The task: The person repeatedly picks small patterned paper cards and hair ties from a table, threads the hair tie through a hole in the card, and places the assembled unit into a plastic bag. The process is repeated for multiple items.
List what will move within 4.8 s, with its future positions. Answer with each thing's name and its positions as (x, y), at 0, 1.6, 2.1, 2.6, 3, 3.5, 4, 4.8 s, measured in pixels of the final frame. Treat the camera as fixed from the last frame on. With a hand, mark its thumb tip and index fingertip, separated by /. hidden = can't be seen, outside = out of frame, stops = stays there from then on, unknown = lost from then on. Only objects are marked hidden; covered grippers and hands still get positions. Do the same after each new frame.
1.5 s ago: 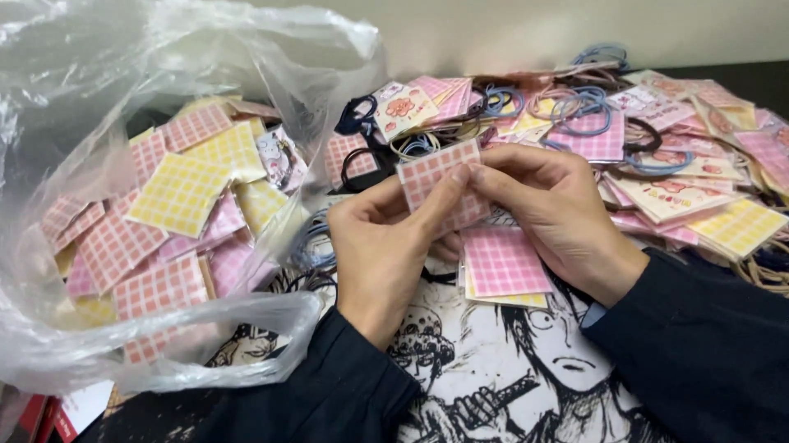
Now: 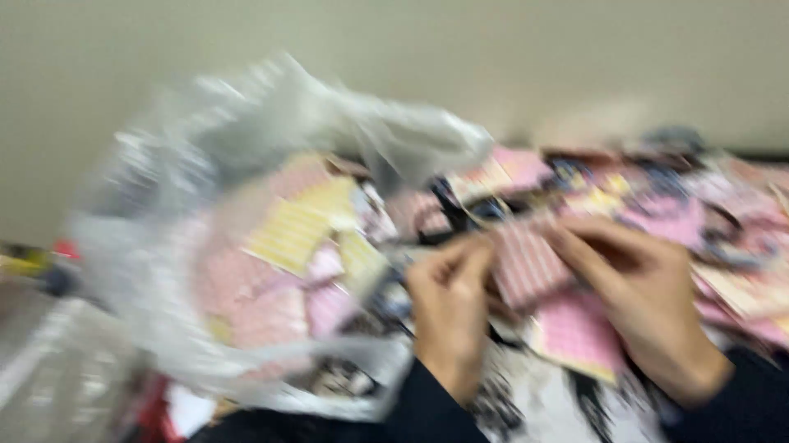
red-and-white checkered card packet: (530, 262) (345, 212) (341, 215) hidden hidden hidden hidden hidden
translucent plastic bag of cards: (271, 246) (271, 246) (271, 246) (210, 181) (240, 235) (212, 217) (199, 205) (282, 251)
pink checkered card packet: (577, 330) (577, 330) (577, 330) (577, 330) (577, 330) (577, 330) (577, 330) (547, 297)
right hand: (557, 239)/(548, 226) (348, 262)/(370, 267) (396, 276)/(389, 263) (282, 135)/(242, 96) (332, 167)/(290, 141) (384, 273)/(359, 216) (381, 319)/(367, 264) (536, 309)/(520, 258)

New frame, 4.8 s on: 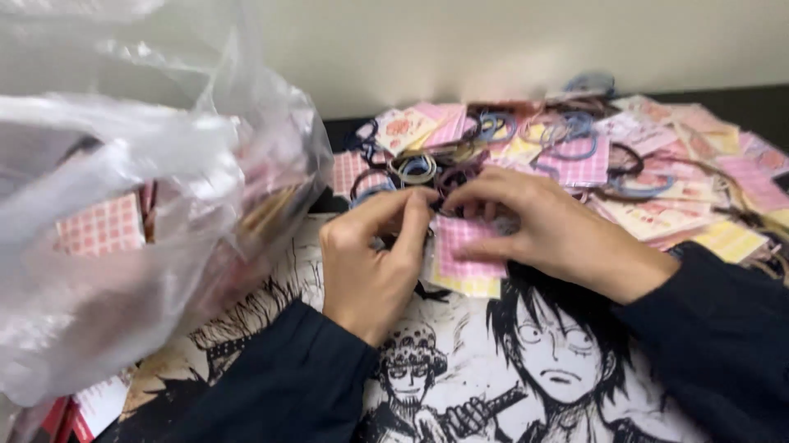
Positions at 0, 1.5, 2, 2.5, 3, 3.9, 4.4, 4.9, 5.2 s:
pink checkered card packet: (469, 247) (426, 262) (427, 274) (425, 271) (418, 263) (420, 266) stops
left hand: (420, 200)/(436, 198) (456, 220)/(432, 169) (474, 239)/(441, 171) (477, 235)/(471, 218) (456, 216)/(457, 201) (448, 219)/(466, 214) (457, 221)/(473, 218) (455, 217)/(471, 221) (455, 220)/(471, 211)
right hand: (461, 261)/(445, 212) (467, 197)/(477, 160) (464, 207)/(472, 163) (466, 201)/(476, 162) (470, 198)/(480, 177) (458, 216)/(466, 177) (458, 213)/(464, 181) (456, 216)/(456, 193) (459, 209)/(458, 195)

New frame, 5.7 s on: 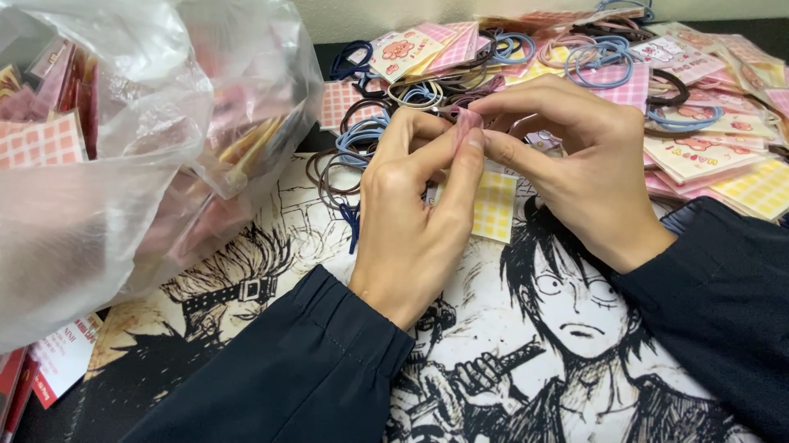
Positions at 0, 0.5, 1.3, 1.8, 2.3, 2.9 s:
pink checkered card packet: (464, 133) (463, 115) (477, 134) (449, 131) (387, 142) (416, 154)
yellow checkered card packet: (491, 206) (491, 206) (491, 206) (491, 206) (471, 207) (484, 223)
left hand: (476, 136)/(492, 140) (470, 133)/(481, 114) (482, 141)/(498, 120) (464, 130)/(455, 75) (429, 113)/(425, 95) (466, 125)/(453, 98)
right hand: (473, 135)/(476, 108) (477, 131)/(474, 105) (491, 118)/(484, 113) (495, 111)/(480, 108) (442, 206)/(427, 169) (467, 165)/(459, 147)

